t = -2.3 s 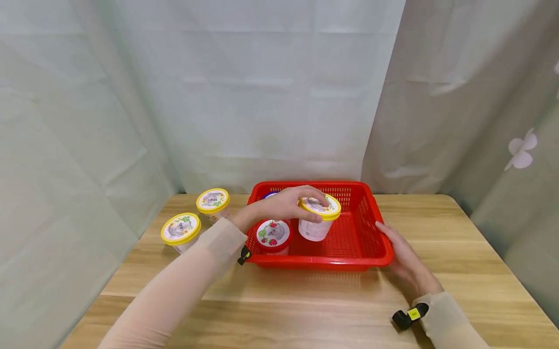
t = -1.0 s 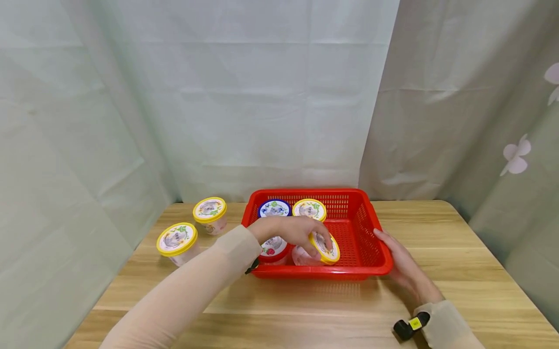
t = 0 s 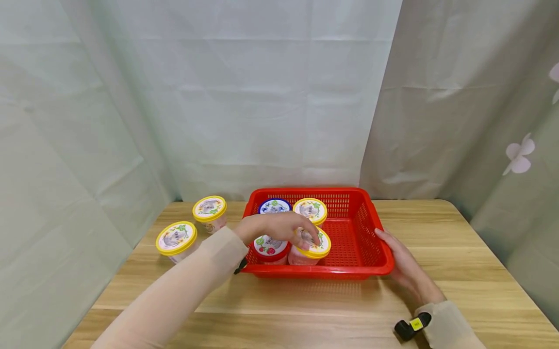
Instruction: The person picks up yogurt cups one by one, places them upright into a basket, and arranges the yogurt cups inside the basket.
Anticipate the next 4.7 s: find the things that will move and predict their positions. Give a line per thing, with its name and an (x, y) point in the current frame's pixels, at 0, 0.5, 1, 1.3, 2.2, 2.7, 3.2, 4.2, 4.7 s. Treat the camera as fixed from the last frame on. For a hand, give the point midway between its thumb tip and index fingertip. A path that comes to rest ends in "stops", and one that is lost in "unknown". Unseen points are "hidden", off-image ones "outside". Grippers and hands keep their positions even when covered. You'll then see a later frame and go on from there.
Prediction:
left hand: (304, 249) (300, 249) (300, 247) (300, 249) (300, 241) (295, 227) (280, 209) (236, 197) (217, 197)

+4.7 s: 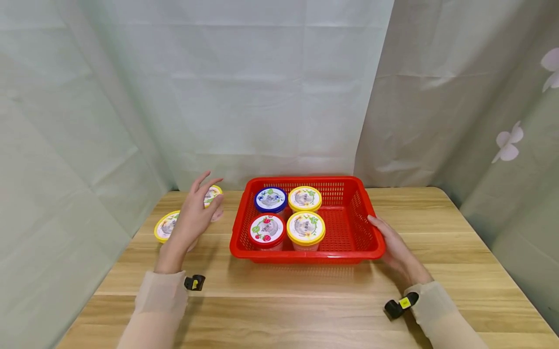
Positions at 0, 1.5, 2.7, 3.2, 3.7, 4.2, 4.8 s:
left hand: (213, 188) (176, 207) (175, 219) (176, 225) (174, 226) (174, 224) (171, 220)

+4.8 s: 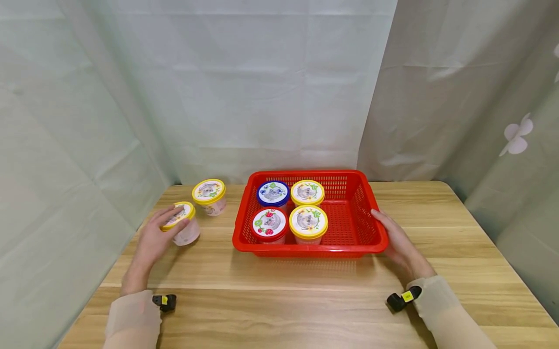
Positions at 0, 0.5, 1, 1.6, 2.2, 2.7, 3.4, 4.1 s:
yogurt cup with yellow lid: (182, 223) (184, 211) (201, 196) (222, 187) (240, 182) (258, 176) (282, 170) (298, 167)
left hand: (174, 214) (177, 204) (197, 191) (218, 183) (235, 179) (255, 173) (279, 165) (297, 160)

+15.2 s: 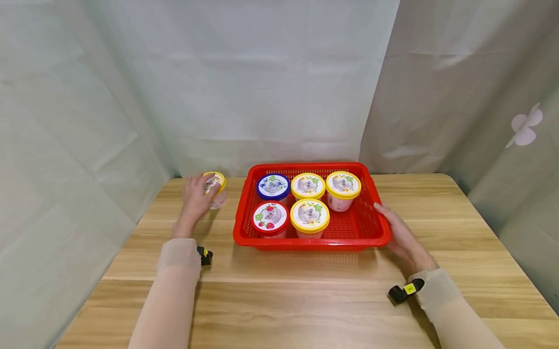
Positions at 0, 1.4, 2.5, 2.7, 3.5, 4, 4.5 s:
yogurt cup with yellow lid: (213, 190) (212, 190) (211, 185) (211, 180) (220, 161) (229, 156) (243, 153)
left hand: (206, 181) (206, 184) (202, 178) (201, 172) (209, 154) (217, 150) (230, 147)

